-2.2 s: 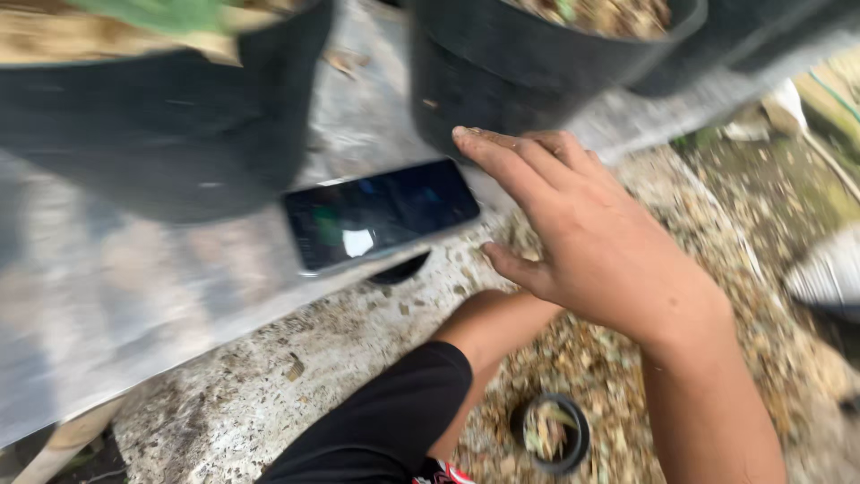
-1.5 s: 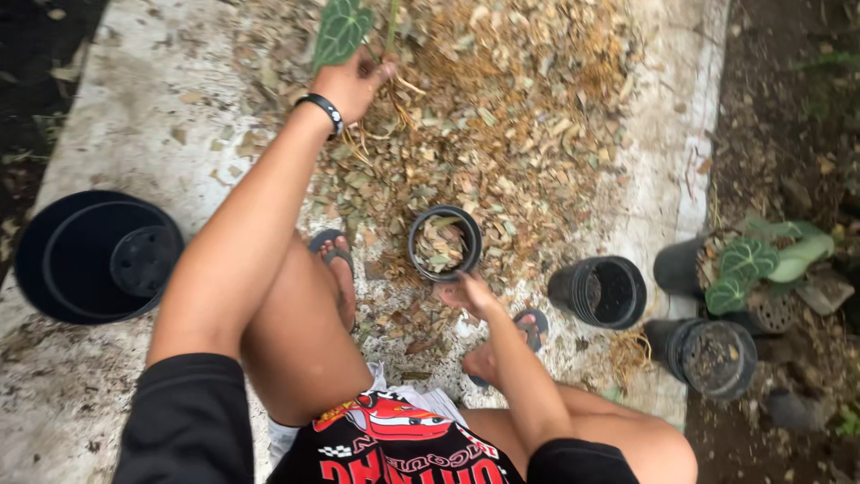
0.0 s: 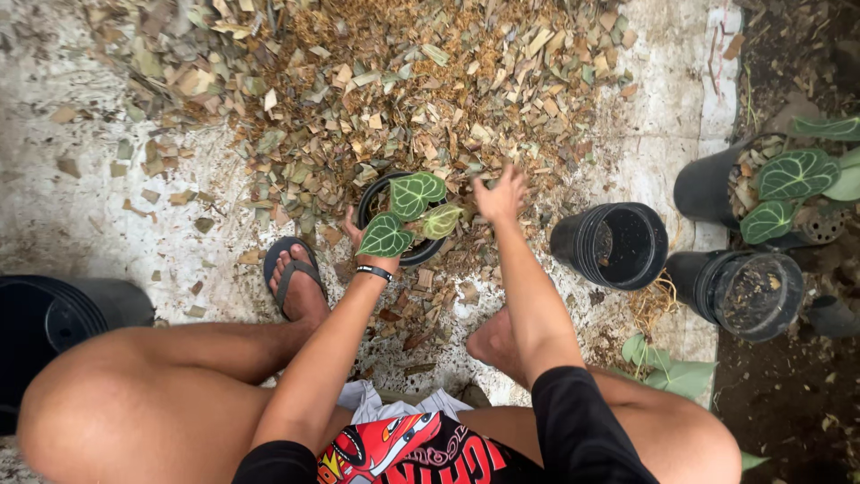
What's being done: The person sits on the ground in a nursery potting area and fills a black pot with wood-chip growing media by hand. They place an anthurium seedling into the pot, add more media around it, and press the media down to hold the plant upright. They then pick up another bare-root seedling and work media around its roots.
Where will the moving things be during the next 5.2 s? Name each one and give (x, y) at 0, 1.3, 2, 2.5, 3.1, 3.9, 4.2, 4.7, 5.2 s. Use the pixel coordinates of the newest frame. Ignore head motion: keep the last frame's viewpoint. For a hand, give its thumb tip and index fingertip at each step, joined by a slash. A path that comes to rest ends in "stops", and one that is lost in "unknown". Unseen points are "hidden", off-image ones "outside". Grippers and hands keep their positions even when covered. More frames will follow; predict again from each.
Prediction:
anthurium seedling with three veined leaves: (410, 215) (404, 200) (398, 201) (396, 211) (394, 215) (399, 202) stops
left hand: (408, 223)/(406, 222) (412, 218)/(406, 217) (402, 212)/(392, 206) (400, 226)/(387, 214) (394, 225)/(371, 210) (399, 216)/(376, 203) (403, 222)/(396, 210) (405, 219)/(399, 204) (403, 214)/(379, 205)
right hand: (474, 178)/(511, 159) (501, 192)/(524, 195) (418, 252)/(417, 227) (447, 255)/(494, 201) (462, 215)/(433, 199) (444, 236)/(488, 208) (421, 259)/(429, 251) (427, 223)/(425, 215) (424, 262)/(418, 237)

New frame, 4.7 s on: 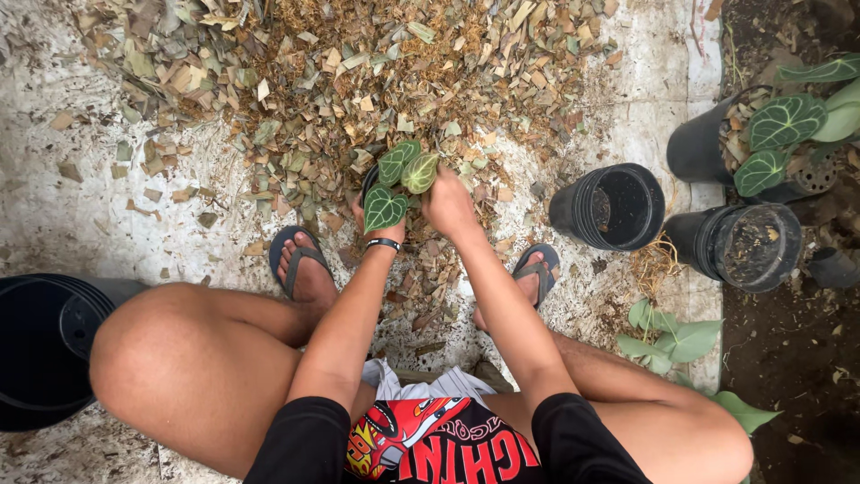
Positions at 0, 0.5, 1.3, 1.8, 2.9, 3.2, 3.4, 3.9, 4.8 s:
anthurium seedling with three veined leaves: (398, 181) (397, 181) (399, 179) (400, 181) (405, 187) (411, 187) (403, 184) (405, 186) (420, 176)
left hand: (403, 196)/(396, 182) (401, 191)/(376, 184) (408, 192)/(397, 189) (411, 192)/(382, 183) (413, 220)/(401, 196) (405, 207)/(398, 200) (406, 202)/(398, 190) (403, 203)/(400, 187) (410, 196)/(407, 184)
right hand: (425, 197)/(422, 190) (425, 234)/(417, 211) (439, 222)/(437, 207) (410, 244)/(419, 243) (418, 199)/(418, 190) (434, 231)/(439, 224) (399, 253)/(425, 238) (414, 209)/(404, 190) (431, 226)/(441, 214)

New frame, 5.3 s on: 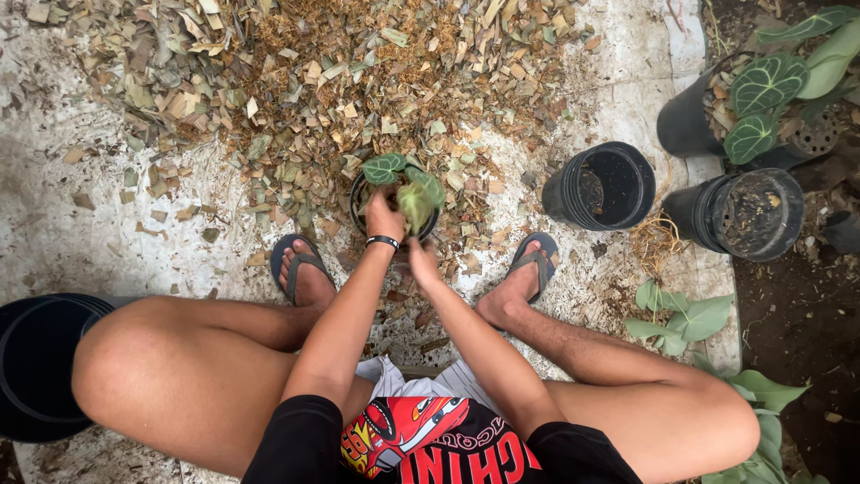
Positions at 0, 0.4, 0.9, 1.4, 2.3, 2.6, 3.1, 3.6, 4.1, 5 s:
anthurium seedling with three veined leaves: (404, 187) (392, 203) (391, 213) (389, 222) (386, 210) (382, 210) (385, 202) (386, 205) stops
left hand: (406, 196)/(395, 177) (400, 212)/(386, 195) (390, 207)/(358, 179) (401, 219)/(364, 191) (394, 210)/(389, 201) (396, 209)/(396, 200) (387, 195)/(362, 171) (382, 195)/(359, 172) (380, 199)/(358, 177) (384, 200)/(366, 177)
right hand: (409, 231)/(407, 233) (429, 215)/(430, 203) (441, 245)/(480, 213) (411, 153)/(409, 87) (470, 161)/(471, 165) (438, 194)/(445, 186) (421, 214)/(413, 196) (427, 246)/(425, 218) (434, 256)/(432, 225) (406, 198)/(402, 191)

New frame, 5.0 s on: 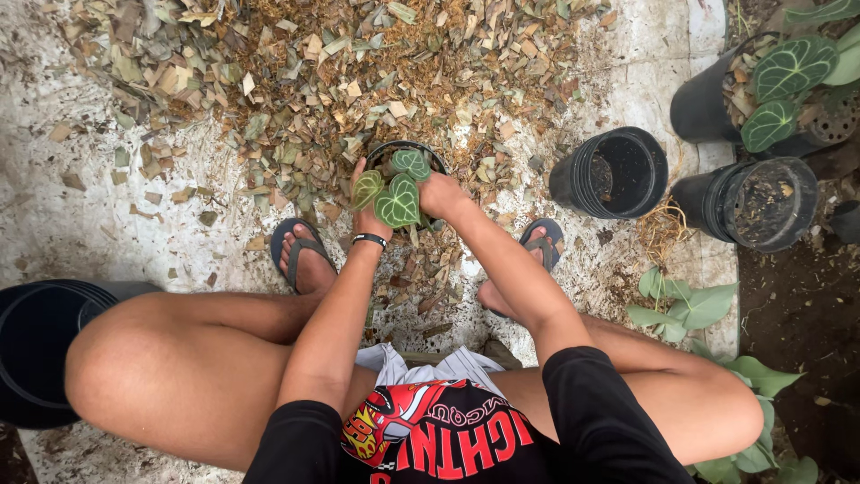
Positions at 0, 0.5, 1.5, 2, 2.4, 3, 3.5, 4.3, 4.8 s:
left hand: (386, 182)/(368, 158) (401, 193)/(366, 157) (394, 202)/(396, 182) (387, 218)/(389, 188) (391, 208)/(385, 188) (396, 201)/(388, 173) (402, 194)/(395, 165) (406, 189)/(402, 176) (404, 194)/(399, 164)
right hand: (409, 181)/(405, 173) (408, 259)/(417, 223) (435, 246)/(438, 216) (460, 206)/(495, 142) (445, 205)/(430, 177) (456, 178)/(463, 171) (428, 221)/(435, 196) (483, 177)/(457, 167) (411, 242)/(426, 221)

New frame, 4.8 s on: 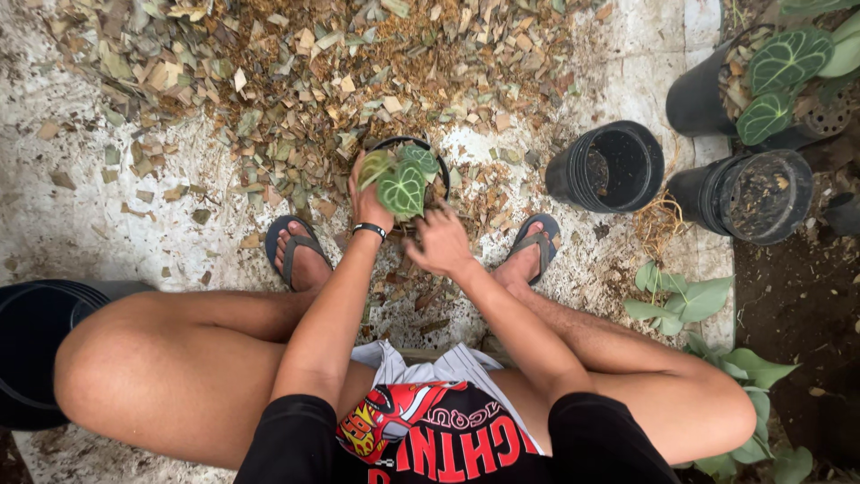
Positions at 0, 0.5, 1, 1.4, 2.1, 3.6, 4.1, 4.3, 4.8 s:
anthurium seedling with three veined leaves: (399, 177) (403, 175) (405, 182) (401, 181) (415, 182) (409, 183) (421, 169) (418, 166) (400, 178)
left hand: (399, 191)/(393, 161) (405, 184)/(403, 165) (403, 191)/(394, 160) (403, 194)/(391, 165) (407, 207)/(404, 168) (410, 236)/(367, 211) (426, 195)/(396, 173) (420, 193)/(393, 169) (410, 194)/(386, 177)
right hand: (407, 239)/(422, 218) (396, 256)/(403, 218) (433, 198)/(421, 174) (398, 178)/(388, 148) (450, 191)/(453, 156) (418, 245)/(436, 214) (445, 249)/(440, 218) (472, 211)/(484, 199) (445, 188)/(482, 165)

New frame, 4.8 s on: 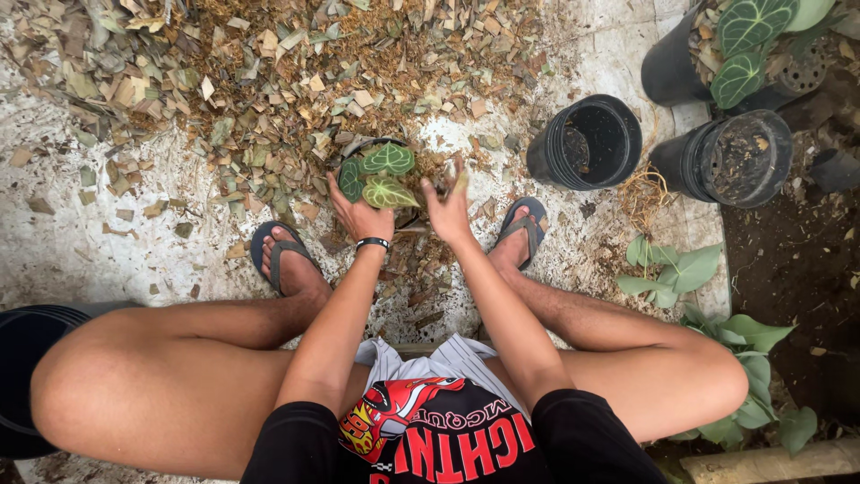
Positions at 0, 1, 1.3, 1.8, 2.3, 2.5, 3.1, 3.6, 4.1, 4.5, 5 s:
small black plastic pot with wood chips: (380, 183) (387, 186) (387, 184) (384, 184) (387, 185) (388, 186) (391, 198) (391, 194) (387, 184) stops
anthurium seedling with three veined leaves: (379, 175) (381, 176) (381, 177) (381, 176) (382, 178) (383, 181) (389, 195) (388, 189) (382, 175) stops
left hand: (391, 190)/(365, 174) (394, 193)/(376, 181) (391, 200)/(375, 183) (391, 198)/(367, 175) (395, 199)/(376, 183) (396, 197)/(376, 185) (399, 198)/(372, 192) (398, 198)/(382, 192) (394, 194)/(378, 182) stops
right hand: (424, 180)/(460, 153) (408, 239)/(415, 214) (406, 245)/(407, 223) (408, 196)/(410, 172) (401, 193)/(393, 177) (418, 156)/(406, 137) (371, 138)/(331, 130) (436, 123)/(450, 104) (436, 193)/(450, 166) (416, 222)/(418, 192) (404, 251)/(404, 225)

